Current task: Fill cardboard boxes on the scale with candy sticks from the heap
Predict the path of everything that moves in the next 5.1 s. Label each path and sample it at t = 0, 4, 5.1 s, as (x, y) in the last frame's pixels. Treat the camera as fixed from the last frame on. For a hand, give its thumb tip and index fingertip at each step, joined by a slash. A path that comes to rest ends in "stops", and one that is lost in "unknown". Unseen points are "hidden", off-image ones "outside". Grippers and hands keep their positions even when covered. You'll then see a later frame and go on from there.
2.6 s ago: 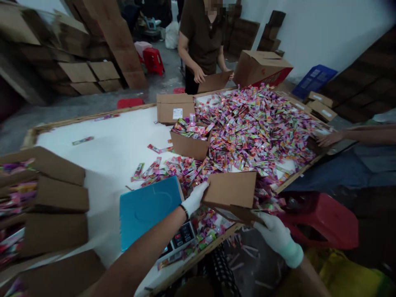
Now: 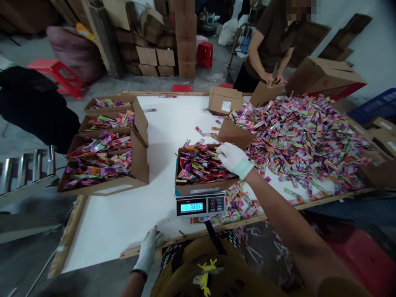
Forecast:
right hand: (218, 153)/(216, 156) (234, 165)/(230, 153) (221, 158)/(213, 151)

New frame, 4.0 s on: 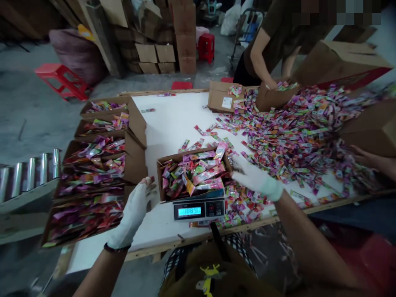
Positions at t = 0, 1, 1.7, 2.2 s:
right hand: (231, 171)/(227, 157) (214, 165)/(206, 157) (226, 178)/(220, 164) (209, 169)/(202, 168)

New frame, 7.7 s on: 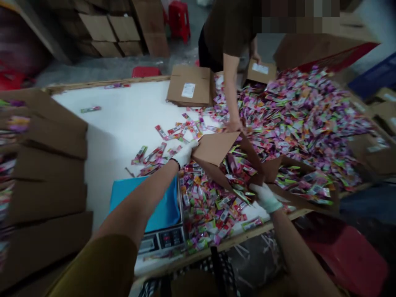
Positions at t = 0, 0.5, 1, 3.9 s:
open cardboard candy box: (228, 163) (134, 220) (128, 217) (128, 217)
right hand: (247, 181)/(250, 184) (182, 205)/(180, 194) (198, 212)/(214, 189) (166, 249)/(175, 241)

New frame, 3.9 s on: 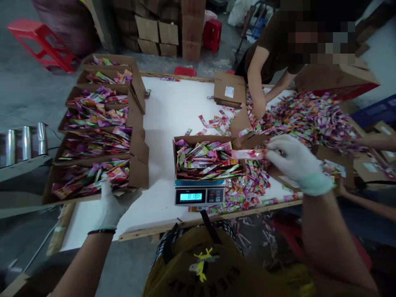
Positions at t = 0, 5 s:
open cardboard candy box: (249, 126) (244, 149)
right hand: (267, 152)/(264, 155) (272, 163)/(271, 157)

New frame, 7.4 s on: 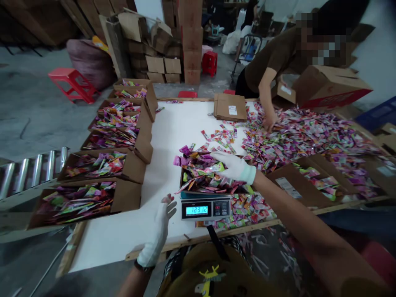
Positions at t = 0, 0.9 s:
left hand: (165, 197)/(170, 196) (156, 204)/(161, 203)
right hand: (215, 170)/(206, 156) (285, 133)/(290, 125)

